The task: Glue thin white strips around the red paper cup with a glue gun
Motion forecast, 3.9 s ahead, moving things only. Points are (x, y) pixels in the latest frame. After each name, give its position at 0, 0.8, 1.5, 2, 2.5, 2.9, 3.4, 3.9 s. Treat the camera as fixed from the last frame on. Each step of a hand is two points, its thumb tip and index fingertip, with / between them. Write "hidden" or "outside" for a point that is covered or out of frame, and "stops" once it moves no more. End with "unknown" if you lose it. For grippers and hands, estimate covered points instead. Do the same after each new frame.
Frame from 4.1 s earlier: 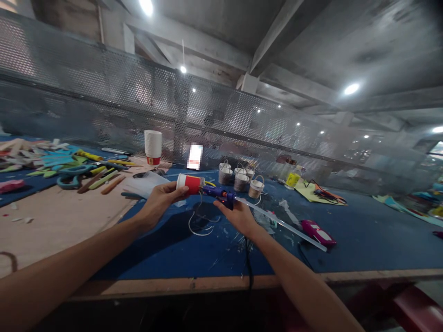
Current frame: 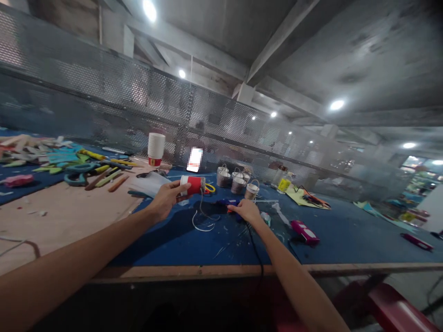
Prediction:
red and white paper cup: (192, 185) (194, 186) (201, 194) stops
left hand: (194, 187)/(193, 184) (197, 187)/(196, 186) (203, 195)/(203, 195) stops
right hand: (229, 206)/(238, 213) (205, 196)/(207, 198) (210, 191)/(213, 194) stops

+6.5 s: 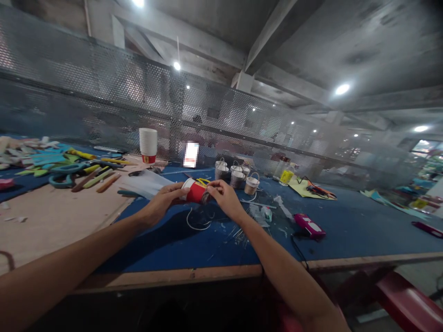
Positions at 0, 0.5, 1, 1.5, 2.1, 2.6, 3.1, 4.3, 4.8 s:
red and white paper cup: (195, 191) (193, 192) (194, 190) (193, 190) (190, 188) (187, 185) (183, 186) stops
blue hot glue gun: hidden hidden (232, 203) (230, 200) (233, 180) (222, 174) (219, 186) (214, 191) (215, 191)
left hand: (193, 189)/(196, 190) (196, 191)/(196, 192) (195, 192)/(197, 190) (193, 191)/(195, 189) (191, 188)/(192, 187) (188, 184)/(189, 184) stops
right hand: (208, 187)/(208, 187) (203, 196)/(204, 191) (235, 191)/(234, 191) (229, 206)/(238, 212) (232, 185)/(232, 190) (217, 184)/(219, 191) (212, 193)/(211, 193) (208, 198)/(213, 195) (209, 198)/(216, 197)

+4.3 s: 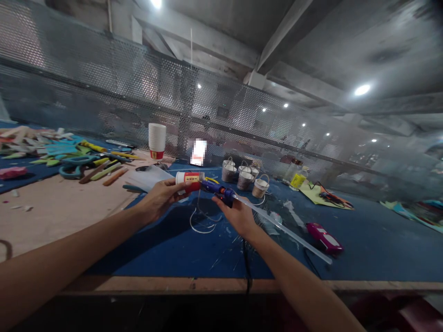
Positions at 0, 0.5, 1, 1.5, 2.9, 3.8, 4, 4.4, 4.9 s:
blue hot glue gun: (221, 192) (221, 191) (221, 193) (220, 193) (218, 195) (221, 193) (230, 184) (233, 183) (235, 195)
right hand: (214, 198)/(219, 196) (215, 199)/(222, 198) (214, 199)/(221, 197) (215, 200)/(220, 197) (215, 201)/(220, 200) (216, 199)/(221, 199) (219, 190)/(223, 200) (227, 185)/(228, 199) (232, 196)/(241, 208)

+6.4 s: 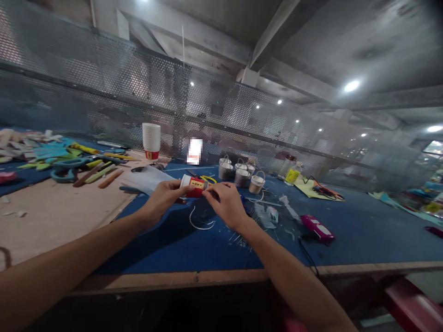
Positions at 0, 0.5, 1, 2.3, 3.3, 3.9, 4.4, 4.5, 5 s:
red and white paper cup: (194, 187) (196, 190) (197, 192) (198, 192) (198, 192) (196, 188) (184, 188) stops
left hand: (197, 188)/(197, 187) (199, 191)/(199, 193) (199, 192)/(200, 195) (201, 194)/(201, 197) (201, 194)/(201, 194) (197, 187)/(197, 188) (190, 186)/(188, 187) (188, 188)/(185, 188) (189, 188)/(184, 187)
right hand: (203, 193)/(203, 194) (208, 187)/(209, 189) (208, 187)/(210, 188) (211, 186)/(212, 188) (213, 185)/(214, 188) (224, 177)/(221, 178) (257, 212)/(252, 209) (265, 217)/(260, 216) (261, 216)/(257, 215)

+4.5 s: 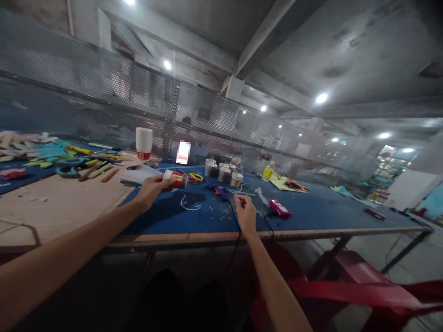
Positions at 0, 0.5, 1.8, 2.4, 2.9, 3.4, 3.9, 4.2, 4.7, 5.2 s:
red and white paper cup: (176, 180) (174, 181) (183, 175) (189, 174) (188, 175) (193, 176) (197, 178) (195, 178) (187, 173) (186, 174)
blue hot glue gun: (219, 190) (219, 190) (215, 188) (221, 162) (216, 175) (222, 169) (219, 172) (219, 172) (217, 173) (209, 179)
left hand: (179, 179)/(176, 180) (180, 179)/(175, 180) (186, 170)/(183, 173) (188, 175)/(191, 177) (188, 175)/(190, 177) (192, 180)/(193, 181) (196, 184)/(198, 182) (195, 182)/(196, 181) (189, 175)/(188, 174) (188, 175)/(188, 173)
right hand: (238, 200)/(235, 200) (236, 200)/(233, 200) (217, 191)/(223, 195) (219, 169)/(218, 174) (211, 181)/(211, 183) (216, 177)/(213, 176) (210, 179)/(209, 179) (210, 180)/(209, 178) (209, 180)/(207, 180) (204, 187)/(205, 190)

